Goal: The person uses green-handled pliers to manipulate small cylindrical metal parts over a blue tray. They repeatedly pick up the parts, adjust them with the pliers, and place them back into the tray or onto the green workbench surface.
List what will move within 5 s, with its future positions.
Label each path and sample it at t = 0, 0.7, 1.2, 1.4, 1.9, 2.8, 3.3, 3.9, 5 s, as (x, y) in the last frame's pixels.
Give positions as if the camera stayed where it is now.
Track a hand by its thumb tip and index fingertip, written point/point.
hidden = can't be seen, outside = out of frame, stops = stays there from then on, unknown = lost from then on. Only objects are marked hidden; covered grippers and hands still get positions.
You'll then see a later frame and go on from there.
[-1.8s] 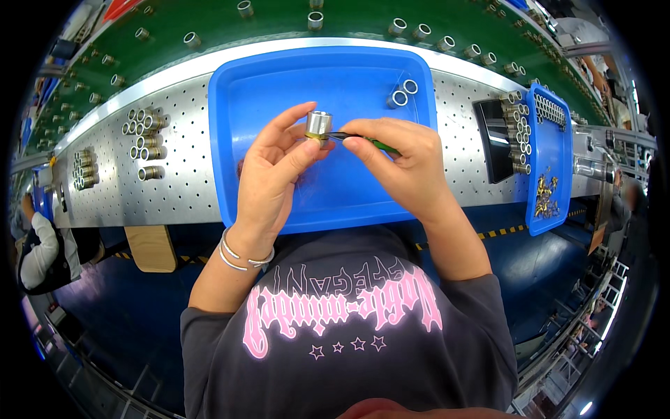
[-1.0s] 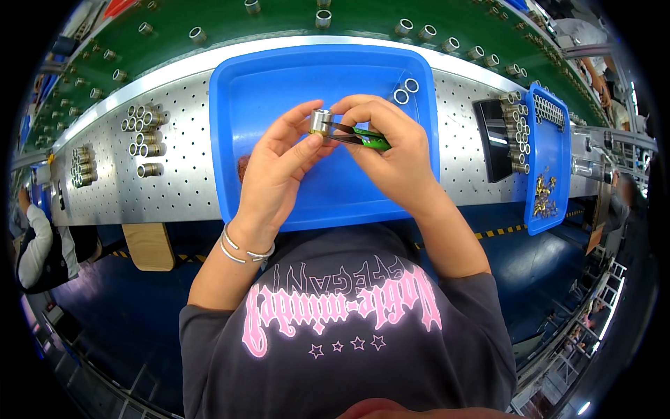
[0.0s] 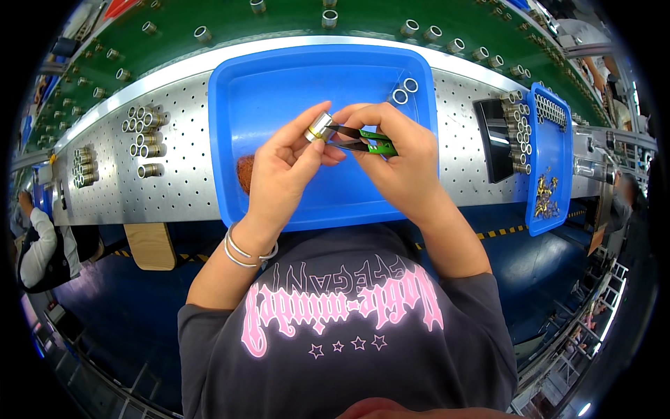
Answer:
green-handled snips: (364, 141) (368, 143) (364, 140) (365, 140) (376, 111) (355, 6) (336, 121) (396, 136) (382, 132)
cylindrical metal fitting: (320, 128) (312, 121) (315, 123) (317, 123) (298, 103) (299, 11) stops
cylindrical metal fitting: (330, 2) (330, 2) (330, 2) (330, 2) (330, 2) (330, 4) (310, 101) (318, 134) (332, 142)
left hand: (324, 141)/(326, 107) (318, 136)/(310, 99) (322, 142)/(311, 101) (324, 144)/(313, 101) (307, 112)/(310, 101) (309, 59)/(316, 34) (313, 121)/(313, 76) (313, 147)/(310, 101) (329, 160)/(329, 118)
right hand: (356, 145)/(352, 124) (349, 147)/(354, 122) (344, 141)/(346, 128) (346, 142)/(346, 127) (350, 116)/(357, 100) (341, 8)/(341, 7) (331, 115)/(321, 96) (362, 141)/(359, 120) (350, 139)/(351, 144)

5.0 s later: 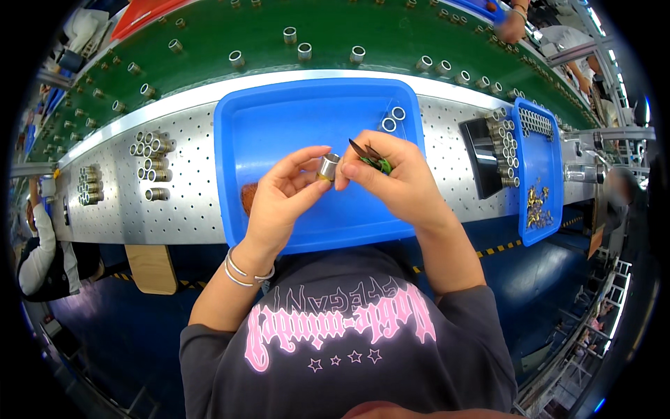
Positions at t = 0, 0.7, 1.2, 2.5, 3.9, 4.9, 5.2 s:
green-handled snips: (372, 158) (419, 125) (414, 127) (356, 165) stops
cylindrical metal fitting: (329, 168) (315, 159) (319, 167) (317, 158) (317, 162) (309, 155) (312, 156)
left hand: (326, 185)/(325, 147) (312, 170)/(314, 141) (317, 179)/(316, 148) (314, 169)/(312, 141) (321, 177)/(323, 145) (316, 170)/(309, 137) (320, 172)/(311, 137)
right hand: (344, 165)/(345, 170) (389, 125)/(385, 137) (377, 127)/(370, 136) (339, 170)/(343, 158) (344, 172)/(341, 158) (336, 172)/(335, 159) (338, 172)/(336, 159)

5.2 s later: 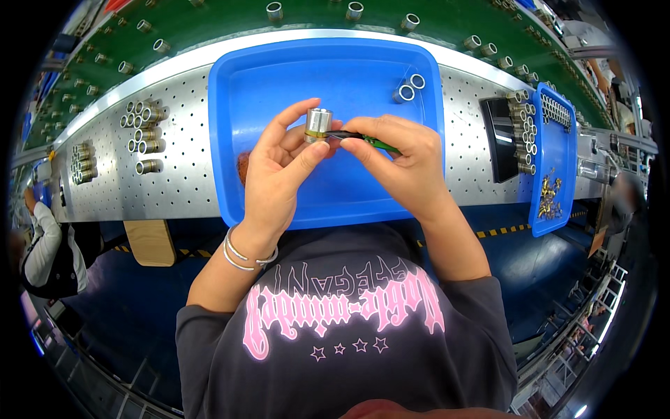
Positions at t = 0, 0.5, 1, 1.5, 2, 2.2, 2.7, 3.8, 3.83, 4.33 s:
green-handled snips: (365, 139) (390, 73) outside (354, 71) (346, 160) (380, 147) (366, 144) (399, 140) (403, 139) (428, 125)
cylindrical metal fitting: (318, 124) (277, 68) (242, 22) (254, 17) stops
cylindrical metal fitting: outside outside (300, 31) (291, 81) (306, 146) (289, 137) (320, 161) (341, 187) (340, 187) (339, 169)
left hand: (327, 142)/(318, 101) (268, 62)/(283, 71) (245, 32)/(245, 20) (307, 107)/(306, 67) (316, 151)/(318, 108) (294, 141)/(301, 103) (327, 166)/(323, 118) (334, 185)/(332, 128) (333, 185)/(331, 128) (334, 173)/(336, 130)
right hand: (348, 143)/(346, 128) (361, 74)/(365, 69) outside (326, 84)/(326, 82) (336, 158)/(329, 146) (349, 155)/(351, 151) (344, 149)/(346, 137) (372, 164)/(370, 155) (374, 160)/(373, 154) (387, 145)/(385, 145)

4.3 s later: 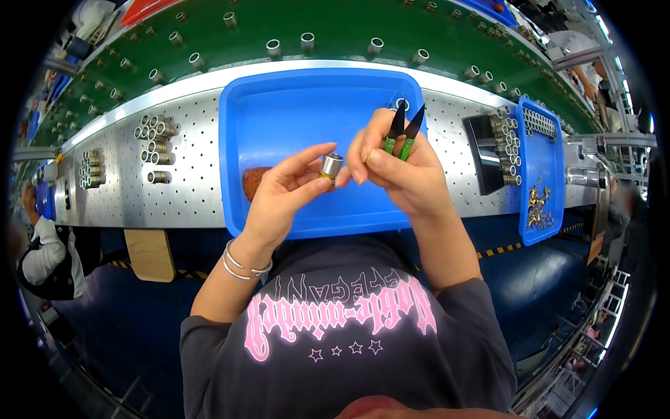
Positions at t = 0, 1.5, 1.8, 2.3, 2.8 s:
green-handled snips: (403, 133) (448, 104) (367, 96) (345, 156) (351, 159)
cylindrical metal fitting: (331, 167) (323, 161) (309, 148) (306, 142) (314, 144)
left hand: (329, 183)/(331, 147) (323, 176)/(323, 142) (309, 162)/(306, 131) (306, 157)/(302, 127) (312, 160)/(306, 128)
right hand: (370, 151)/(369, 152) (400, 116)/(397, 115) (360, 103)/(349, 86) (336, 160)/(338, 149) (340, 161)/(342, 152)

